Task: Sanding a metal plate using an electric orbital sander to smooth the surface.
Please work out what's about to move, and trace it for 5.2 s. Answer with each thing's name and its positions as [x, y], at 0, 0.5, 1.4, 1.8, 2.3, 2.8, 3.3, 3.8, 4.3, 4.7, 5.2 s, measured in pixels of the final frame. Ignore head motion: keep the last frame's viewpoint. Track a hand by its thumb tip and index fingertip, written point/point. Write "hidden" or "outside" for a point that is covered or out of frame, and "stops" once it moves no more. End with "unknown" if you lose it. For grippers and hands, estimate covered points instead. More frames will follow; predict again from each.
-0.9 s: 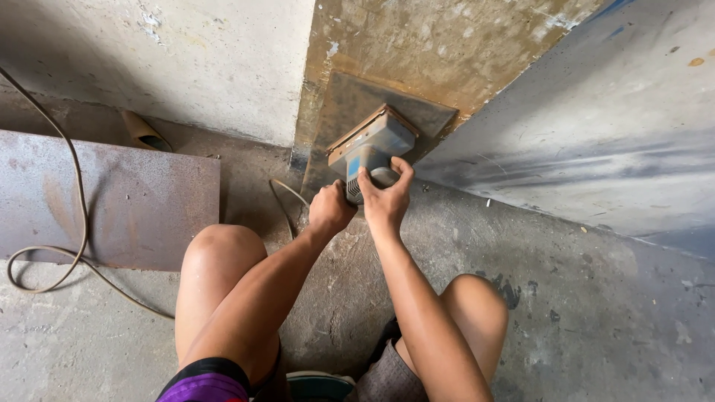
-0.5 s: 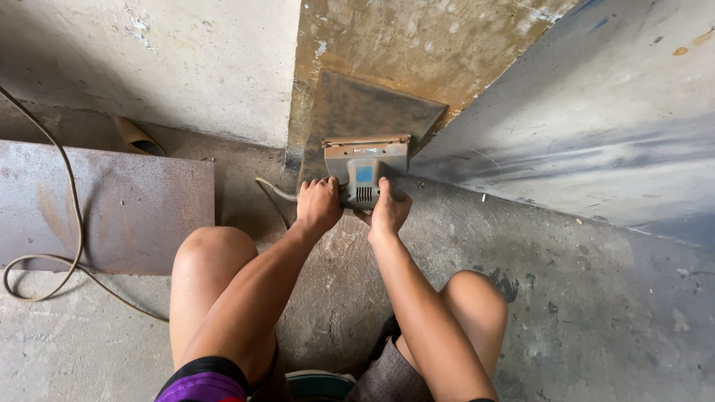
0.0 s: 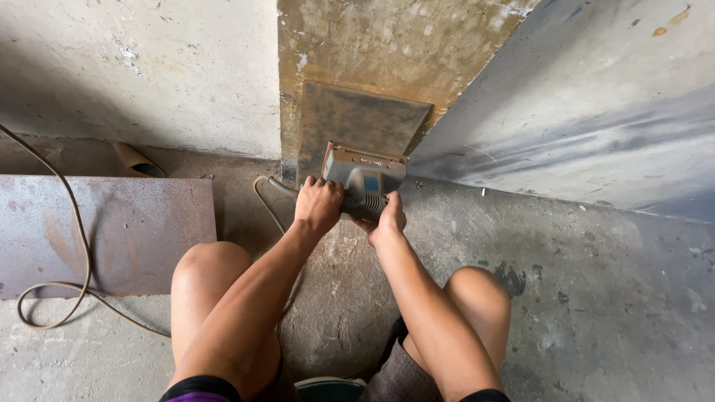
gray and blue corded orbital sander: [362, 182] [361, 178] [361, 179] [366, 160] [350, 148] [352, 150] [341, 160] [337, 167] [342, 185] [340, 183] [350, 174]
left hand: [333, 199]/[334, 196] [331, 191]/[332, 190] [329, 197]/[329, 194] [328, 186]/[328, 174] [309, 180]/[307, 160] [312, 180]/[311, 162] [297, 190]/[299, 168] [298, 199]/[296, 175] [312, 209]/[308, 200] [306, 203]/[305, 196] [323, 210]/[317, 192]
right hand: [386, 193]/[380, 202] [384, 188]/[379, 197] [385, 195]/[376, 202] [394, 167]/[388, 170] [380, 156]/[375, 161] [381, 158]/[380, 163] [367, 169]/[366, 178] [352, 177]/[355, 183] [361, 194]/[361, 203] [361, 196]/[360, 203] [375, 183]/[375, 189]

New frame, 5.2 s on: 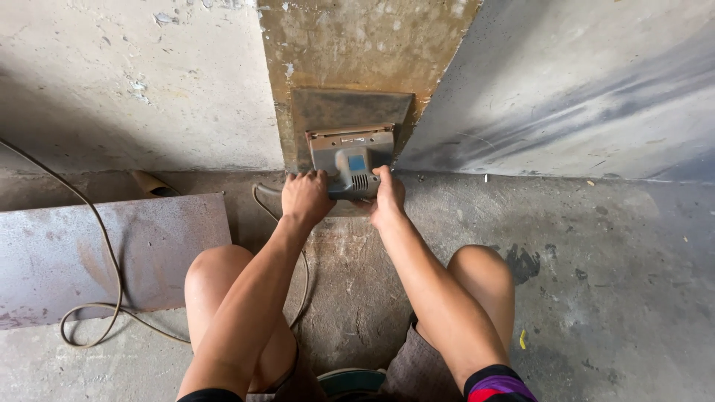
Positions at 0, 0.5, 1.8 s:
gray and blue corded orbital sander: [351, 163] [322, 138] [219, 138]
left hand: [329, 200]/[322, 184] [319, 197]/[305, 197] [243, 214]/[255, 218]
right hand: [374, 168]/[376, 175] [431, 128]/[420, 136] [368, 126]/[365, 126]

